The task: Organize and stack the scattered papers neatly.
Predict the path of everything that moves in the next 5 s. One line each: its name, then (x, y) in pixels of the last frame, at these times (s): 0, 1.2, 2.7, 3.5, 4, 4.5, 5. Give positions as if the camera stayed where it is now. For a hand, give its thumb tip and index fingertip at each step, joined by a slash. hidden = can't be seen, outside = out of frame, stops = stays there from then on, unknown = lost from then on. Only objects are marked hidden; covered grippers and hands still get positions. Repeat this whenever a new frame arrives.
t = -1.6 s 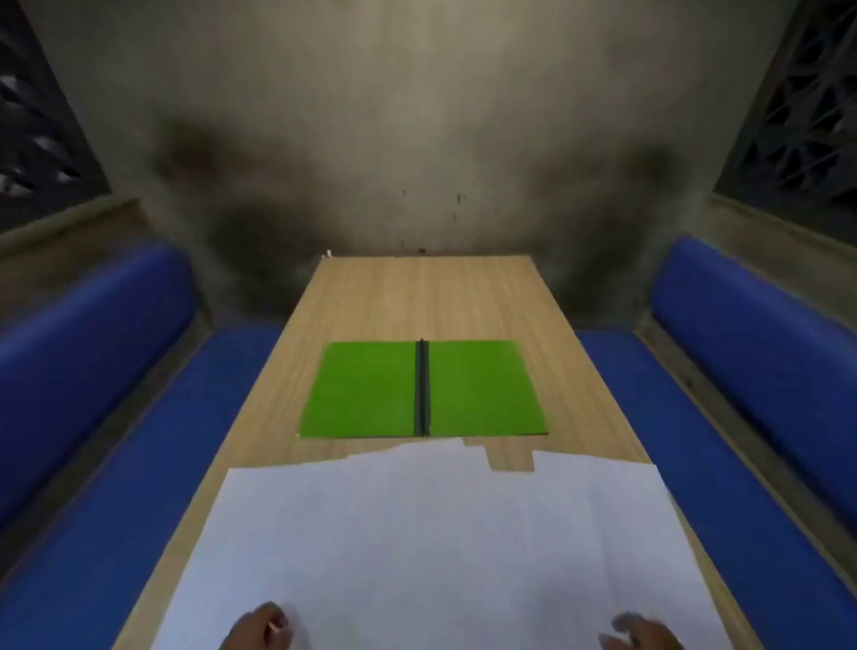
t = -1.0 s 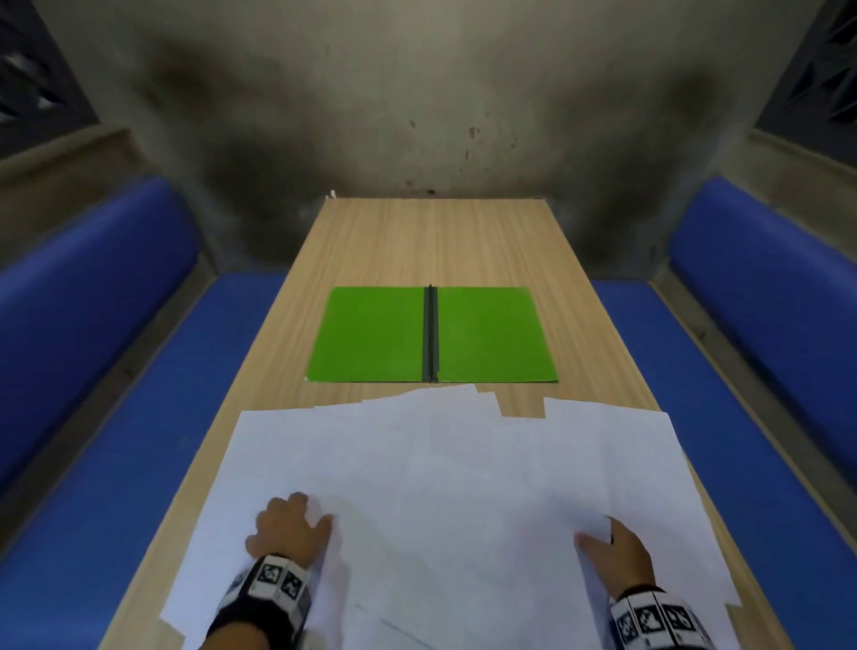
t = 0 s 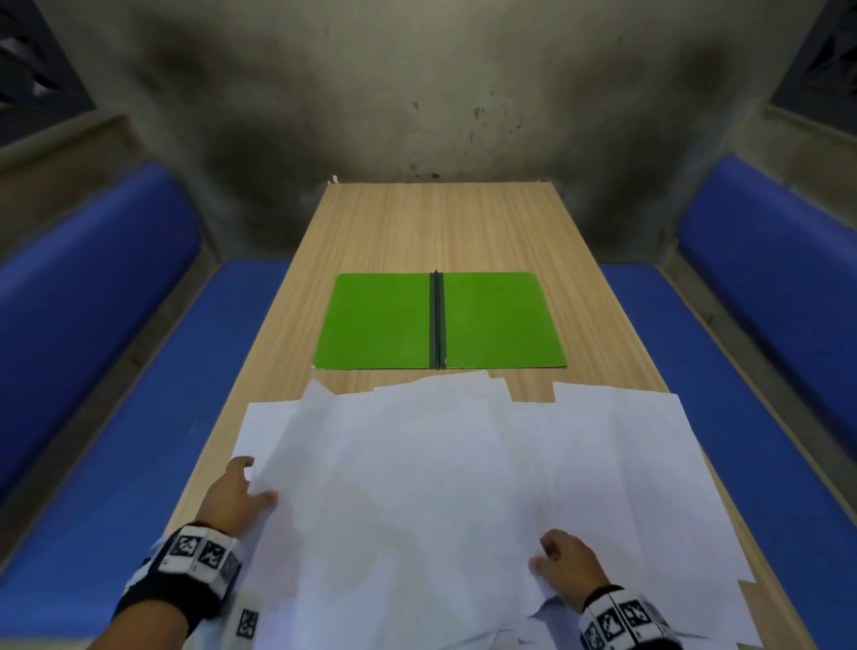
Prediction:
stack of white papers: (402, 509) (445, 514) (389, 405) (427, 455) (395, 506) (401, 513) (400, 512)
white paper sheet: hidden hidden (393, 226) (390, 269) (551, 295) hidden hidden
left hand: (273, 495)/(257, 469) (384, 506)/(372, 491) (327, 438)/(320, 424) (364, 468)/(364, 453) (347, 506)/(317, 487) (366, 495)/(337, 504) (341, 527)/(327, 518)
right hand: (533, 558)/(550, 558) (499, 519)/(518, 537) (536, 442)/(526, 418) (550, 407)/(542, 405) (646, 396)/(642, 382) (484, 542)/(480, 538) (634, 513)/(707, 510)

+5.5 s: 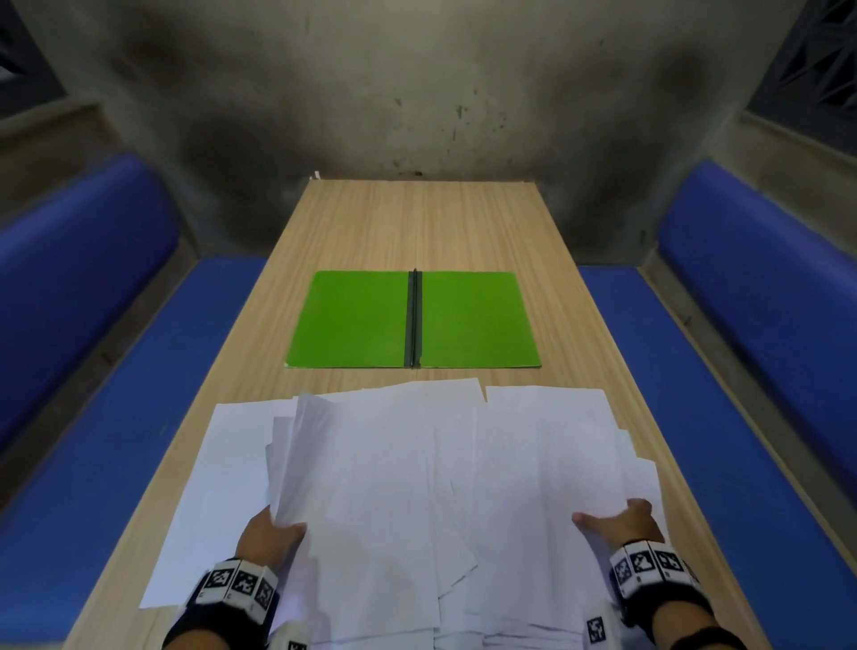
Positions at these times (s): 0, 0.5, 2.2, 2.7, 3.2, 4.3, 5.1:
stack of white papers: (375, 516) (385, 518) (408, 397) (390, 463) (397, 433) (401, 446) (331, 489)
left hand: (310, 528)/(297, 521) (311, 529)/(306, 520) (338, 417)/(309, 382) (335, 439)/(321, 415) (346, 425)/(336, 455) (365, 476)/(348, 444) (273, 503)/(264, 502)
right hand: (573, 519)/(629, 509) (562, 514)/(593, 509) (487, 412)/(488, 396) (444, 442)/(456, 415) (447, 431)/(455, 450) (444, 447)/(447, 442) (586, 500)/(639, 509)

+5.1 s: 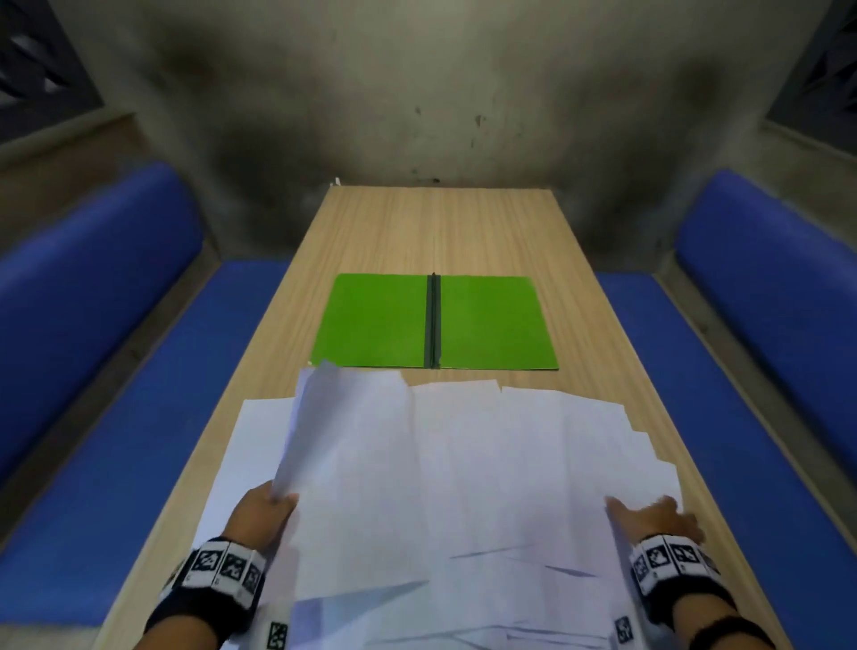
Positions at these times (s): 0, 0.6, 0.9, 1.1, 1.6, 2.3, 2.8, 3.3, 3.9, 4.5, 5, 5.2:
stack of white papers: (355, 482) (326, 500) (316, 503) (312, 505) (315, 499) (287, 371) (342, 351) (413, 475) (431, 491) (420, 453) (415, 402) (414, 438)
few white paper sheets: (569, 482) (571, 490) (567, 480) (563, 494) (543, 501) (539, 503) (558, 489) (637, 329) hidden hidden hidden hidden
left hand: (301, 494)/(291, 493) (274, 525)/(231, 526) (270, 519)/(220, 520) (270, 515)/(234, 517) (251, 498)/(247, 490) (184, 369)/(177, 380) (263, 370)/(271, 366) (345, 489)/(339, 480) (353, 466)/(360, 471) (341, 467)/(345, 454) (352, 463)/(348, 414) (265, 463)/(282, 442)
right hand: (605, 500)/(659, 511) (609, 512)/(645, 510) (616, 483)/(625, 476) (619, 531)/(623, 516) (567, 534)/(584, 530) (576, 533)/(596, 532) (588, 525)/(594, 514) (692, 375)/(692, 360) (499, 507)/(508, 494) (493, 452)/(507, 430) (489, 442)/(508, 415) (483, 464)/(486, 422)

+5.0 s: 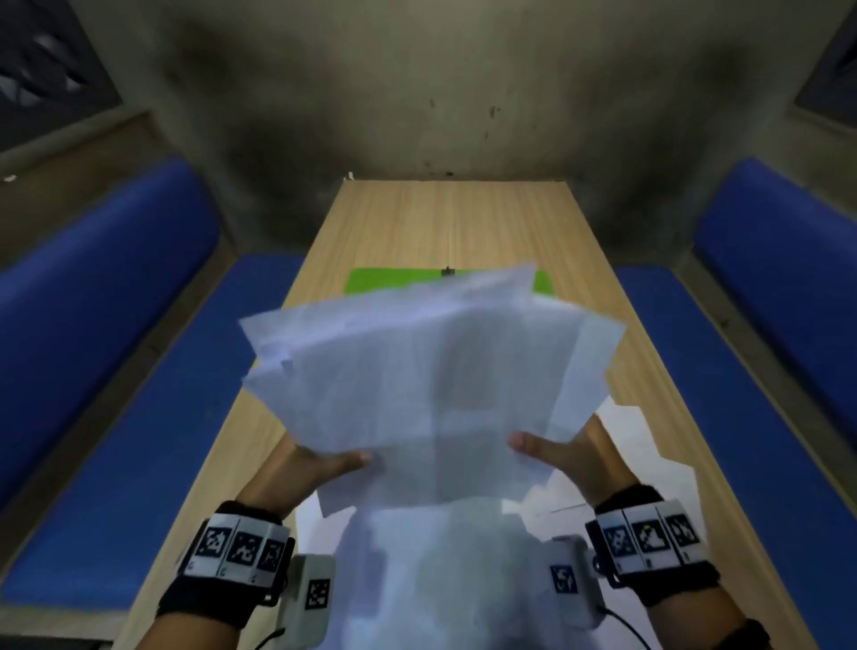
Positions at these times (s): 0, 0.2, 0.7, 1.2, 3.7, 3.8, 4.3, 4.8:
stack of white papers: (435, 395) (433, 431) (431, 465) (432, 475) (442, 450) (444, 458) (440, 445) (402, 490)
left hand: (373, 454)/(368, 406) (286, 453)/(302, 434) (380, 492)/(352, 389) (378, 488)/(369, 447) (389, 462)/(373, 460) (412, 487)/(382, 464) (383, 459)/(379, 452) (376, 487)/(368, 472)
right hand: (509, 435)/(529, 409) (503, 457)/(506, 416) (495, 457)/(504, 402) (482, 471)/(497, 434) (496, 431)/(501, 410) (485, 453)/(491, 425) (498, 441)/(497, 431) (543, 483)/(549, 489)

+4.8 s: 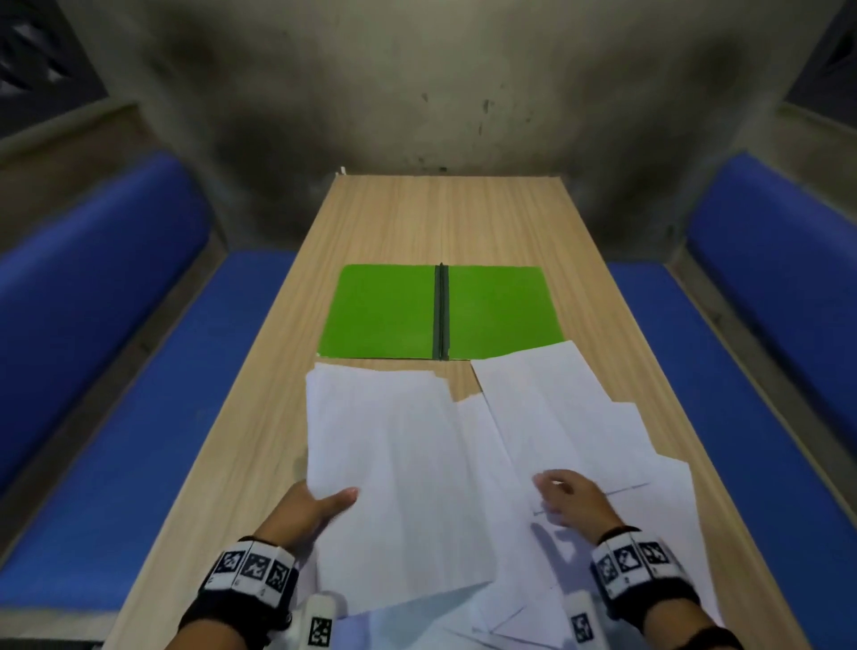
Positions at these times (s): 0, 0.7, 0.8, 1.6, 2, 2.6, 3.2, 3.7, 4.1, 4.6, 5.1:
stack of white papers: (395, 489) (444, 455) (453, 471) (450, 518) (452, 518) (450, 512) (392, 493) (397, 495) (394, 467) (404, 503) (406, 499)
white paper sheet: (549, 415) (549, 415) (549, 415) (549, 415) (549, 415) (549, 415) (536, 403) (520, 412) (385, 433) hidden hidden
left hand: (368, 487)/(361, 472) (397, 447)/(394, 432) (379, 461)/(381, 447) (363, 534)/(375, 534) (383, 509)/(376, 518) (405, 511)/(404, 495) (335, 504)/(334, 488) (336, 501)/(331, 490) (336, 445)/(381, 474) (358, 518)/(356, 487) (354, 497)/(345, 465)
right hand: (536, 481)/(543, 486) (509, 484)/(491, 468) (515, 465)/(508, 462) (492, 514)/(500, 511) (508, 478)/(515, 488) (482, 520)/(485, 501) (509, 484)/(539, 435) (527, 483)/(512, 470) (361, 554)/(352, 535) (586, 485)/(651, 506) (589, 467)/(602, 467)

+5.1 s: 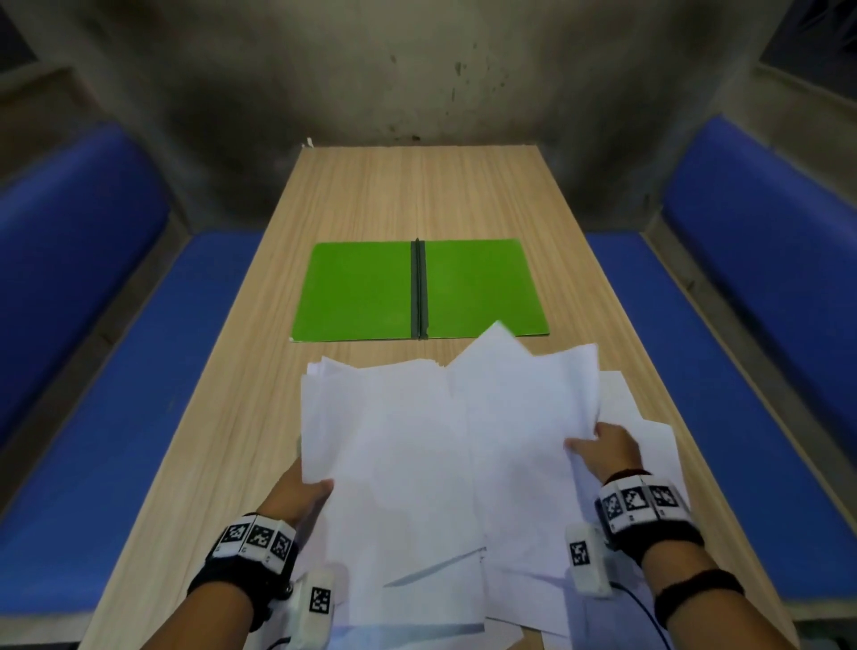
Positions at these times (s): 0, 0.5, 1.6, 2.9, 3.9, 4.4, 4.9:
stack of white papers: (388, 482) (355, 472) (393, 465) (391, 464) (413, 420) (377, 450) (318, 424)
few white paper sheets: (529, 449) (451, 375) hidden hidden hidden hidden hidden
few white paper sheets: (649, 442) (649, 442) (581, 481) (633, 391) hidden hidden hidden
left hand: (335, 484)/(323, 453) (354, 483)/(345, 449) (346, 506)/(330, 453) (330, 477)/(326, 447) (362, 417)/(356, 396) (321, 456)/(309, 426) (256, 441)/(236, 416)
right hand: (570, 440)/(582, 439) (518, 390)/(527, 377) (625, 472)/(702, 502) (681, 395)/(684, 382) (483, 410)/(488, 388) (468, 437)/(473, 434) (541, 478)/(567, 483)

